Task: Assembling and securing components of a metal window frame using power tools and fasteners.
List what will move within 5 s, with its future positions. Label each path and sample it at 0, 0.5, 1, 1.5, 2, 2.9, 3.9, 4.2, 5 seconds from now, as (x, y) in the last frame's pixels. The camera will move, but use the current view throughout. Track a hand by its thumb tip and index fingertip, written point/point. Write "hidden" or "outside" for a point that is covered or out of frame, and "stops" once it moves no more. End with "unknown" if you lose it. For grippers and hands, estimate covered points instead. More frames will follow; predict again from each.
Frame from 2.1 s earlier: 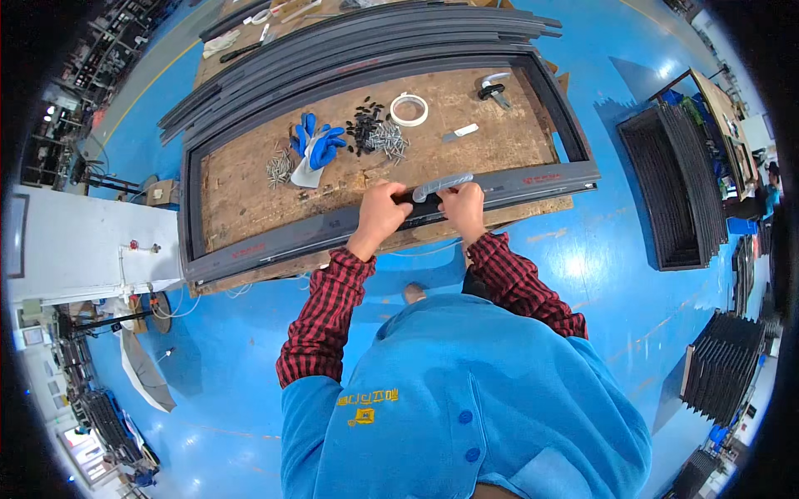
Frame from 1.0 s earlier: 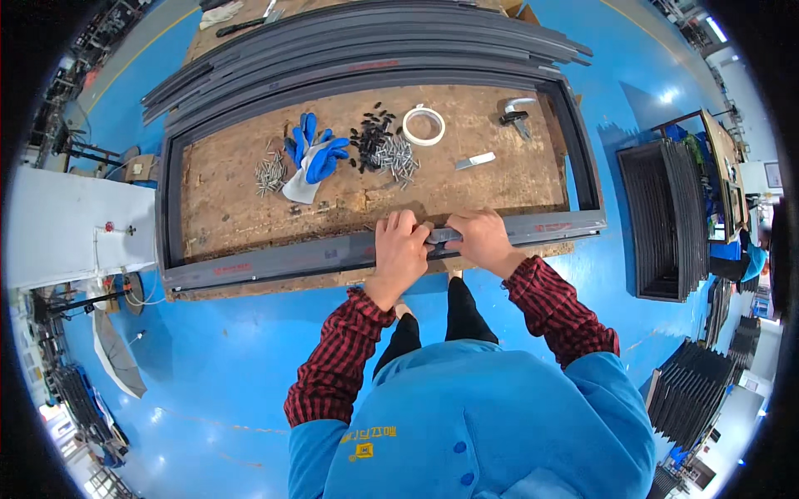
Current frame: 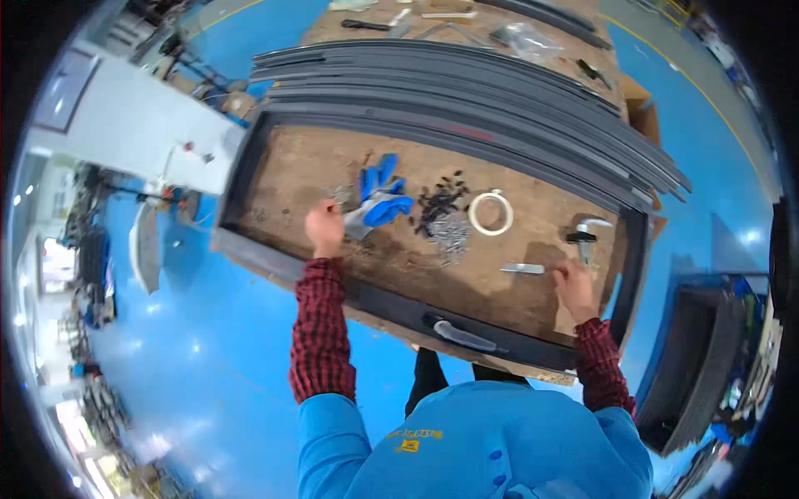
small silver screw: hidden hidden (405, 309) (421, 324) (439, 313) (440, 313) (436, 313) hidden hidden
left hand: (334, 209)/(331, 205) (334, 203)/(333, 202) (403, 314)/(408, 318) (418, 323)/(425, 330) (472, 342)/(471, 343) (492, 321)/(489, 329) (485, 323)/(480, 335) (481, 324)/(478, 335) (424, 328)/(426, 307)
right hand: (555, 274)/(556, 268) (539, 296)/(540, 294) (411, 303)/(398, 300) (430, 329)/(422, 327) (447, 310)/(443, 310) (447, 312)/(443, 312) (441, 308)/(439, 308) (439, 312)/(437, 308) (465, 316)/(466, 311)

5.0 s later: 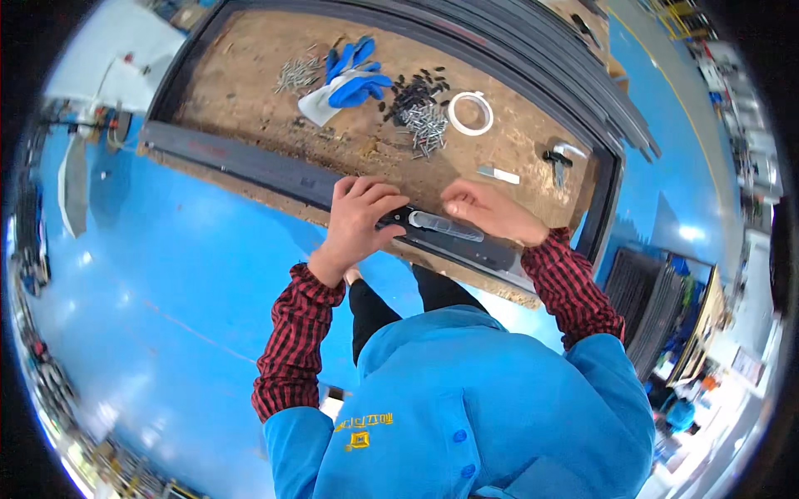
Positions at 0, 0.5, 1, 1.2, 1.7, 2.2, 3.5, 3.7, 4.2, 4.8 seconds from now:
silver pneumatic screwdriver with hose: hidden hidden hidden hidden hidden hidden (413, 308) (419, 352) (489, 332) (537, 260)
left hand: (395, 227)/(403, 199) (400, 219)/(411, 201) (404, 218)/(421, 186) (310, 245)/(311, 224) (333, 246)/(351, 227) (419, 280)/(444, 268) (390, 315)/(421, 298) (369, 341)/(390, 326) (418, 354)/(431, 338) (403, 225)/(416, 196)
right hand: (449, 213)/(448, 209) (452, 233)/(458, 211) (478, 258)/(485, 258) (447, 240)/(455, 221) (351, 257)/(356, 259) (365, 328)/(370, 338) (463, 325)/(430, 320) (484, 400)/(457, 380) (472, 339)/(481, 320) (542, 245)/(547, 237)

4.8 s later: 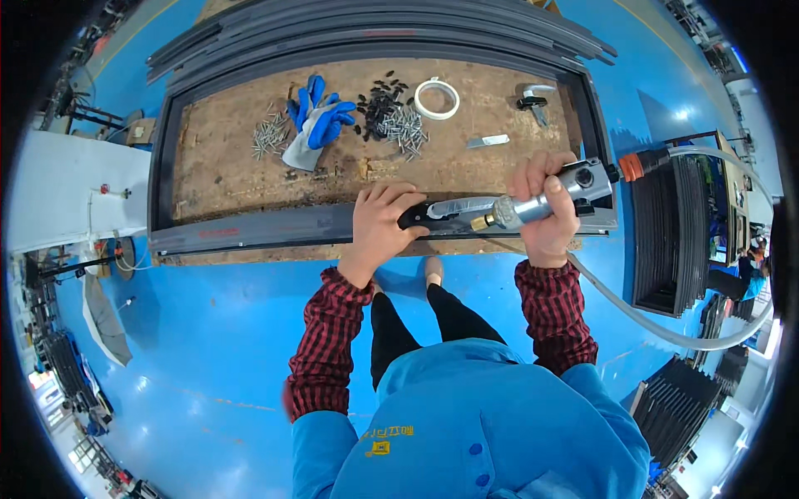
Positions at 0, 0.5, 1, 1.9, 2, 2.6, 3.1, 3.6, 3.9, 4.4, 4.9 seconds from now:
plastic-wrapped window handle with black base: (449, 208) (436, 216) (428, 218) (436, 219) (435, 219) (435, 219) (433, 220) (433, 217) (433, 216) (451, 216) (451, 214)
silver pneumatic screwdriver with hose: (552, 197) (504, 205) (480, 207) (450, 212) (452, 206) (453, 204) (451, 215) (451, 212) (449, 207) (545, 220) (513, 322)
right hand: (549, 182)/(551, 173) (483, 198)/(498, 183) (444, 209)/(470, 192) (409, 211)/(435, 195) (409, 209)/(436, 193) (412, 206)/(438, 192) (412, 215)/(437, 200) (409, 215)/(434, 199) (407, 209)/(431, 194) (529, 215)/(537, 202) (508, 311)/(510, 309)

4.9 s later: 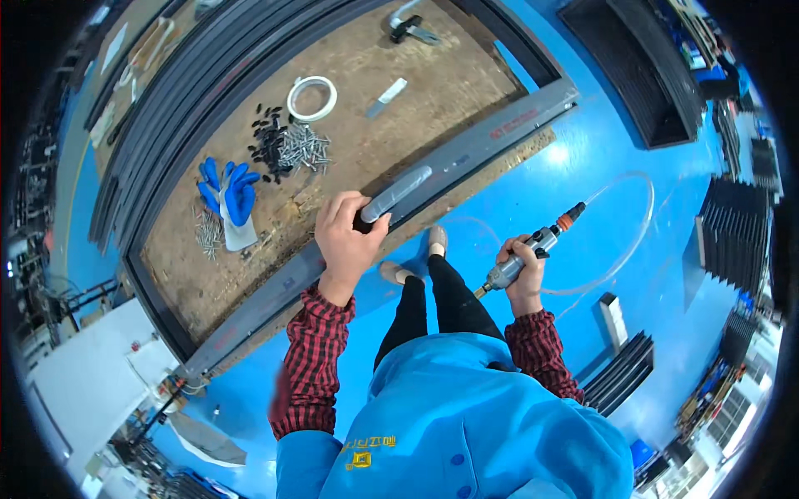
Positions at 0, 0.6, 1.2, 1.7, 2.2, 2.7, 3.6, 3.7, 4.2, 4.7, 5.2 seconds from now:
plastic-wrapped window handle with black base: (391, 197) (386, 206) (398, 214) (392, 208) (381, 197) (395, 192) (404, 194) (404, 194) (401, 197) (391, 210) (392, 209)
silver pneumatic screwdriver with hose: (527, 254) (505, 255) (444, 266) (461, 235) (481, 304) (439, 332) (384, 285) (405, 288) (458, 285) (395, 229) (378, 242)
left hand: (382, 219)/(371, 202) (350, 246)/(337, 228) (369, 239)/(356, 223) (367, 236)/(355, 222) (356, 228)/(350, 213) (354, 226)/(350, 215) (347, 232)/(345, 223) (348, 231)/(347, 220) (371, 226)/(359, 204) (374, 232)/(363, 212) (376, 232)/(365, 213)
right hand: (516, 246)/(518, 242) (494, 254)/(495, 241) (431, 266)/(442, 255) (444, 235)/(453, 221) (475, 293)/(480, 287) (440, 317)/(444, 312) (366, 274)/(379, 245) (386, 276)/(394, 257) (457, 262)/(462, 258) (372, 227)/(391, 206) (346, 245)/(366, 225)

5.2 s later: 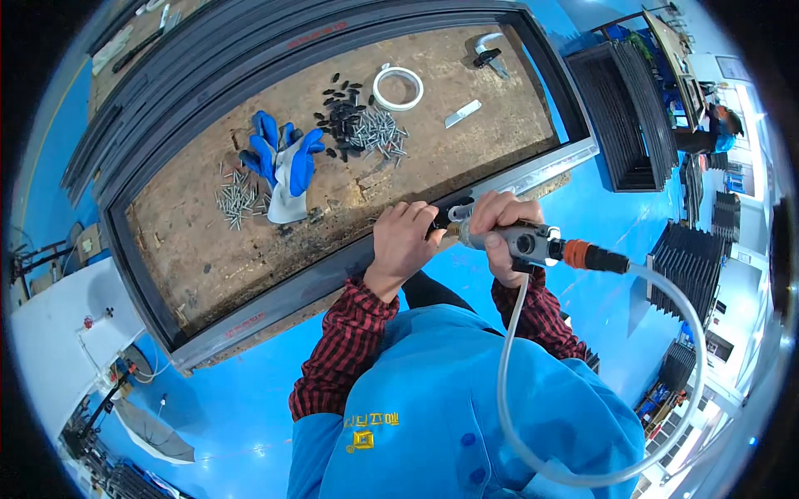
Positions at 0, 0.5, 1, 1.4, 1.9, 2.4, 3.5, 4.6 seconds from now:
plastic-wrapped window handle with black base: (458, 212) (452, 213) (456, 213) (480, 199) (471, 204) (466, 206) (445, 195) (445, 195)
silver pneumatic screwdriver with hose: (514, 241) (498, 242) (508, 247) (534, 219) (562, 155) (475, 99) (482, 106) (516, 109)
left hand: (437, 230)/(435, 211) (436, 231)/(435, 211) (436, 230)/(435, 212) (453, 219)/(452, 197) (451, 215)/(452, 197) (449, 221)/(443, 203) (391, 204)/(389, 190) (227, 214)/(226, 209)
right hand: (483, 239)/(501, 226) (458, 240)/(480, 228) (474, 240)/(497, 227) (522, 206)/(526, 198) (552, 137)/(550, 137) (492, 88)/(487, 92) (458, 101)/(459, 102) (523, 105)/(514, 94)

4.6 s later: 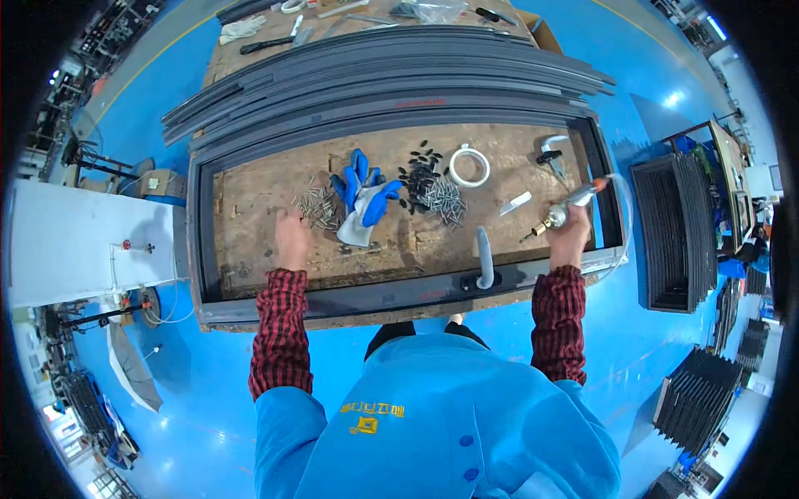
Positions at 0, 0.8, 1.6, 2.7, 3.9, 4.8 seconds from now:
silver pneumatic screwdriver with hose: (564, 210) (634, 335) (602, 321) (565, 312) (547, 280) (558, 289)
small silver screw: hidden hidden (511, 302) (504, 287) hidden hidden
left hand: (304, 220)/(304, 215) (341, 239)/(341, 238) (504, 295)/(515, 303) (503, 290)/(510, 288) (484, 292)/(481, 284) (481, 290)/(484, 281)
right hand: (571, 207)/(566, 196) (630, 345)/(638, 326) (593, 316)/(600, 304) (534, 311)/(549, 298) (513, 278)/(527, 265) (523, 285)/(537, 274)

